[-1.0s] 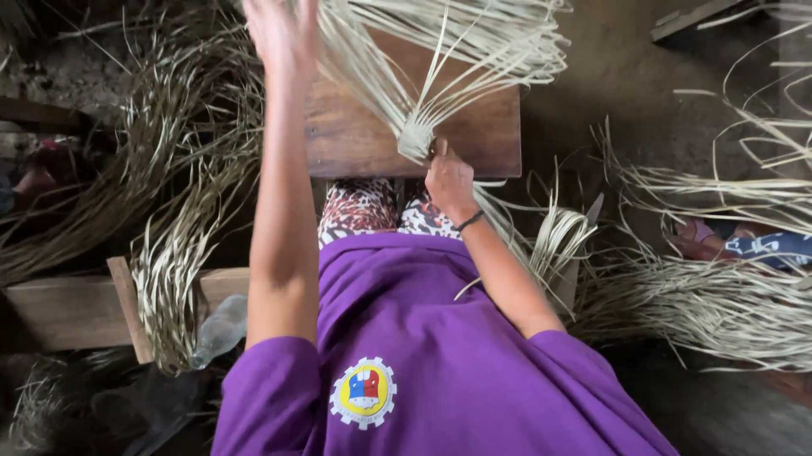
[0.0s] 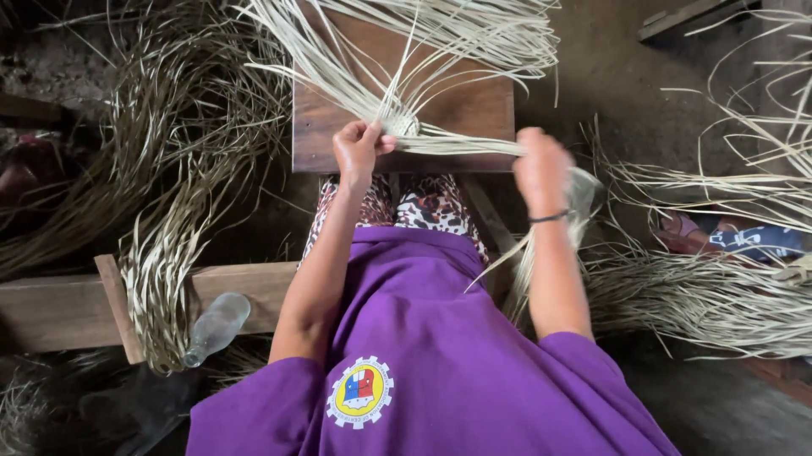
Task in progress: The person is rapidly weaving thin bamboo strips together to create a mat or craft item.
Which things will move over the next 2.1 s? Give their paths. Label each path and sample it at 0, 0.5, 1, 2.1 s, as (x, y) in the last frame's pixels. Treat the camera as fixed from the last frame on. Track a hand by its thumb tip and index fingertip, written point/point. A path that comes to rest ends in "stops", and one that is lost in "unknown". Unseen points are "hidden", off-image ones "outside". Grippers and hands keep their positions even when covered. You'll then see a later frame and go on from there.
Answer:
right hand: (532, 154)/(522, 139) (500, 181)/(527, 146) (500, 143)/(514, 140) (424, 99)/(402, 84)

